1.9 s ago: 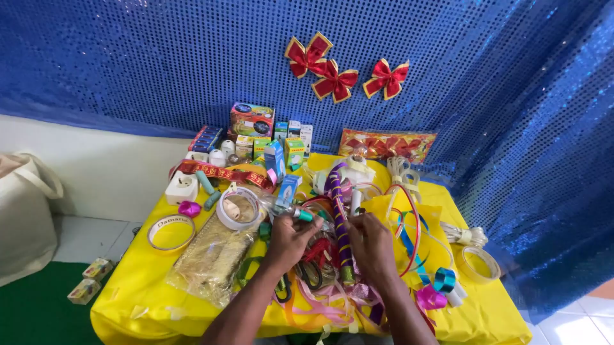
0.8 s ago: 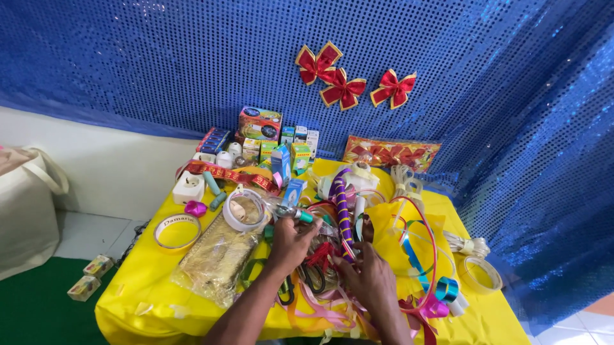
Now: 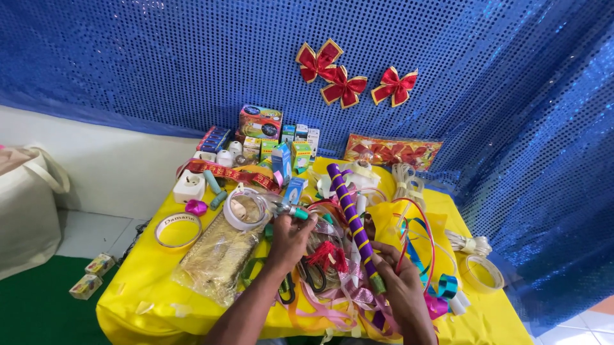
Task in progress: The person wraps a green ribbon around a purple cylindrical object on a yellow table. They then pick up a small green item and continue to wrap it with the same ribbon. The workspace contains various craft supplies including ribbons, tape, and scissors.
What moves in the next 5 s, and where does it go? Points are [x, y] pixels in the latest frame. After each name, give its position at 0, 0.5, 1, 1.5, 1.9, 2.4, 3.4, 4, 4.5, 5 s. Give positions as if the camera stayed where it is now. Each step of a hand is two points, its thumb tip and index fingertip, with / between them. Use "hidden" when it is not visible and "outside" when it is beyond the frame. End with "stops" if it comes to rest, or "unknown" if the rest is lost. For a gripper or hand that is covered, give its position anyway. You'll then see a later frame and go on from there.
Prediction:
purple tube with yellow spiral: [355, 226] [338, 232] [332, 239] [327, 231] [332, 228] [346, 241] [323, 193] [296, 175] [281, 185] [274, 188]
small bulb with green socket: [295, 211] [293, 209] [291, 207] [281, 207] [282, 206] [283, 210] [273, 199] [284, 183] hidden hidden
left hand: [315, 217]/[311, 228] [310, 211]/[313, 221] [310, 212]/[309, 225] [302, 209]/[303, 214] [301, 208]/[303, 214] [301, 211]/[302, 223] [288, 192]/[294, 197] [307, 181]/[308, 186] [292, 185]/[292, 193] [284, 185]/[285, 189]
right hand: [373, 255]/[367, 246] [365, 276]/[360, 263] [361, 282]/[357, 265] [365, 284]/[364, 267] [371, 279]/[379, 260] [393, 263]/[398, 251] [406, 235]/[382, 215] [357, 244]/[350, 250] [345, 259]/[342, 267] [335, 268]/[331, 261]

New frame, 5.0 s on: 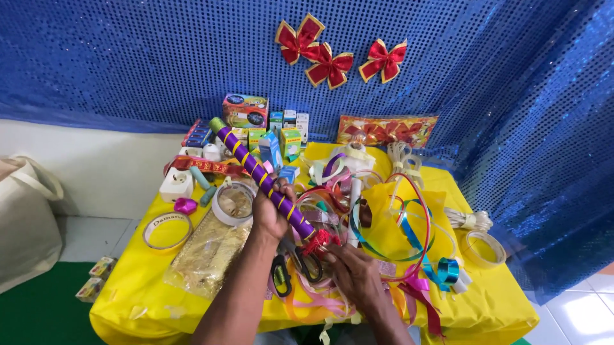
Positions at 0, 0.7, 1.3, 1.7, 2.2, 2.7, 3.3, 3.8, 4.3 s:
left hand: [272, 175]/[274, 179] [282, 180]/[283, 189] [281, 180]/[283, 187] [278, 179]/[279, 186] [282, 181]/[285, 190] [281, 180]/[284, 189] [281, 181]/[284, 188] [282, 181]/[285, 190] [284, 182]/[289, 192]

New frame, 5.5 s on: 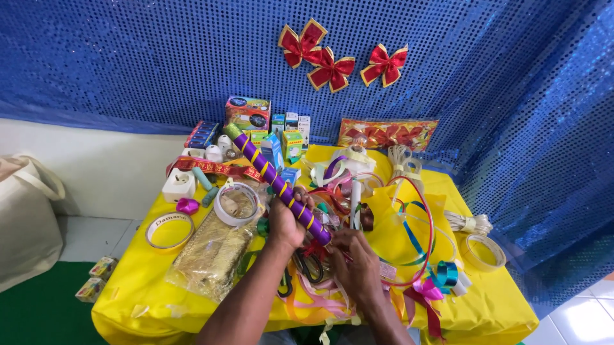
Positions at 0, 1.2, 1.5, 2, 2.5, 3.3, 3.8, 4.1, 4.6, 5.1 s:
red wire: [431, 228] [422, 224] [427, 223] [418, 223] [419, 218] [417, 218] [416, 214] stops
left hand: [291, 187]/[292, 191] [281, 180]/[282, 186] [281, 178]/[282, 187] [289, 184]/[291, 193] [291, 183]/[293, 191] [301, 190]/[302, 196] [296, 188]/[295, 191] [285, 181]/[286, 188] stops
right hand: [331, 249]/[337, 244] [317, 251]/[324, 228] [340, 269]/[339, 249] [329, 253]/[332, 231] [332, 263]/[336, 246] [339, 273]/[342, 262] [337, 257]/[337, 250] [325, 255]/[326, 242] [332, 257]/[331, 252] [329, 258]/[330, 250]

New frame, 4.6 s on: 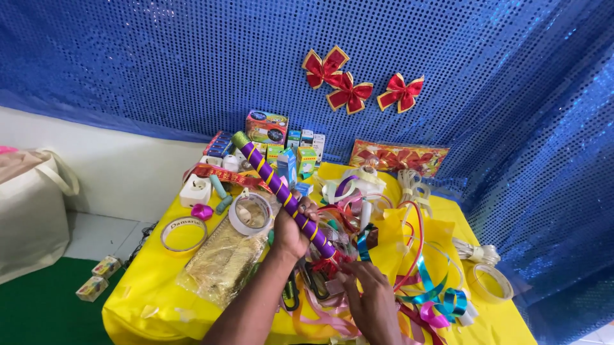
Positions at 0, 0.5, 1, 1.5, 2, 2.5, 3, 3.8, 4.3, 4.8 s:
purple tube with yellow spiral: [284, 196] [286, 196] [294, 196] [290, 198] [288, 196] [289, 198] [292, 198] [315, 212] [331, 211] [329, 208]
red wire: [422, 240] [422, 239] [419, 237] [419, 238] [422, 235] [422, 237] [423, 237] [426, 240] [432, 243] [435, 240]
left hand: [298, 194]/[297, 200] [299, 195]/[299, 201] [307, 199]/[306, 205] [307, 193]/[306, 201] [300, 195]/[303, 207] [301, 196]/[302, 206] [307, 200]/[306, 203] [326, 209]/[332, 221] [324, 196]/[327, 189] [325, 188]/[307, 197]
right hand: [341, 273]/[340, 268] [337, 274]/[338, 266] [333, 269]/[340, 259] [334, 281]/[337, 270] [355, 267]/[356, 261] [345, 272]/[347, 267] [340, 271]/[344, 249] [344, 268]/[349, 255] [354, 267]/[359, 255] [354, 276]/[364, 247]

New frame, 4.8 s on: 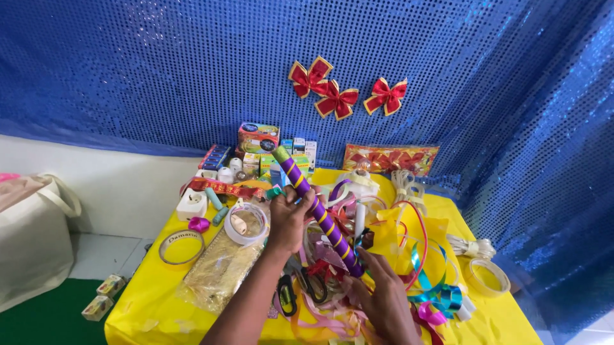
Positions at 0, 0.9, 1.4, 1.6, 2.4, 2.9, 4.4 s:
purple tube with yellow spiral: [319, 213] [316, 216] [318, 221] [318, 220] [325, 224] [322, 226] [323, 229]
small bulb with green socket: [271, 193] [267, 199] [269, 200] [269, 201] [277, 208] [272, 206] [274, 214]
red wire: [425, 238] [419, 236] [425, 230] [418, 233] [421, 231] [417, 232] [413, 239]
left hand: [313, 193]/[297, 204] [307, 196]/[290, 208] [305, 200]/[297, 208] [305, 198]/[291, 209] [317, 212]/[297, 221] [310, 210]/[309, 206] [316, 218]/[318, 211]
right hand: [348, 278]/[357, 248] [365, 295]/[366, 277] [375, 282]/[388, 277] [365, 294]/[376, 282] [375, 293]/[374, 265] [377, 286]/[385, 264] [380, 286]/[379, 267]

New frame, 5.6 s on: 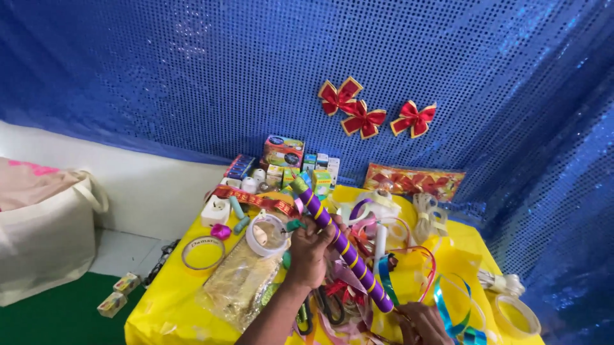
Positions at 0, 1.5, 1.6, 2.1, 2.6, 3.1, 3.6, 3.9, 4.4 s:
purple tube with yellow spiral: [342, 244] [378, 222] [377, 225] [371, 234] [371, 235] [366, 247] [380, 267] stops
small bulb with green socket: [290, 226] [254, 201] [252, 200] [258, 208] [254, 210] [254, 229] [273, 240] [274, 241] [279, 241]
red wire: [433, 264] [439, 241] [438, 239] [440, 235] [439, 237] [439, 236] [444, 243] stops
left hand: [334, 229]/[320, 233] [293, 193]/[302, 197] [294, 192]/[297, 199] [302, 198]/[297, 204] [299, 199]/[300, 200] [298, 219]/[284, 237] [313, 242]/[293, 257] [312, 243]/[296, 259] [318, 247]/[302, 262]
right hand: [397, 312]/[399, 309] [415, 265]/[419, 251] [418, 263]/[422, 250] [418, 263]/[422, 248] [416, 263]/[421, 249] [409, 262]/[406, 246] [336, 257]/[335, 249] [329, 256]/[326, 247] [324, 232]/[324, 227]

